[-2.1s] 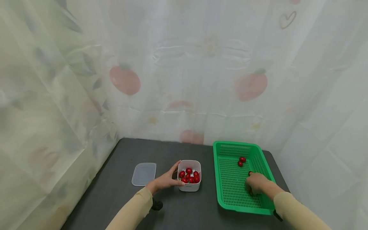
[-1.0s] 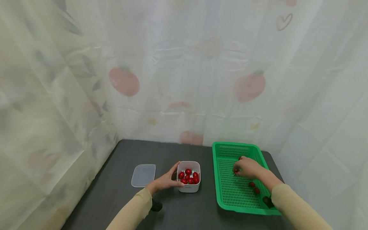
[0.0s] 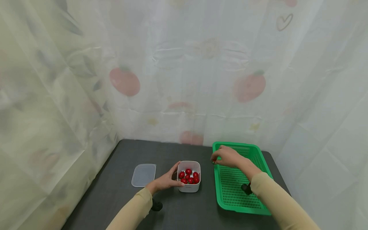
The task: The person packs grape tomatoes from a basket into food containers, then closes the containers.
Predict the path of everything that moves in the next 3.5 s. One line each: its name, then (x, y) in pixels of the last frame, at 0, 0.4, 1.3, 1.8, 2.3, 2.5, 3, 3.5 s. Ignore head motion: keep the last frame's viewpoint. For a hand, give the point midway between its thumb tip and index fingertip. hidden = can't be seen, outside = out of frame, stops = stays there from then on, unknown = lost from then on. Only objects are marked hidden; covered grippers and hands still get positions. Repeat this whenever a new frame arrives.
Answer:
red grape tomato: (214, 162) (204, 161) (193, 165) (191, 167) (192, 174) stops
right hand: (210, 163) (200, 163) (188, 167) (187, 169) (187, 168) (190, 167) (203, 163) unknown

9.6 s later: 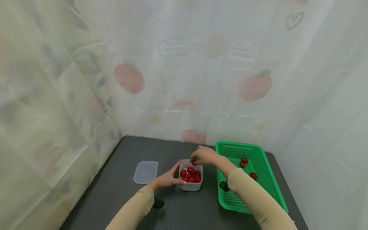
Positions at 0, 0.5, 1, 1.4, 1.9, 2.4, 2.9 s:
red grape tomato: (194, 163) (191, 166) (189, 173) stops
right hand: (189, 164) (185, 167) (185, 172) (185, 173) (191, 169) (211, 165) unknown

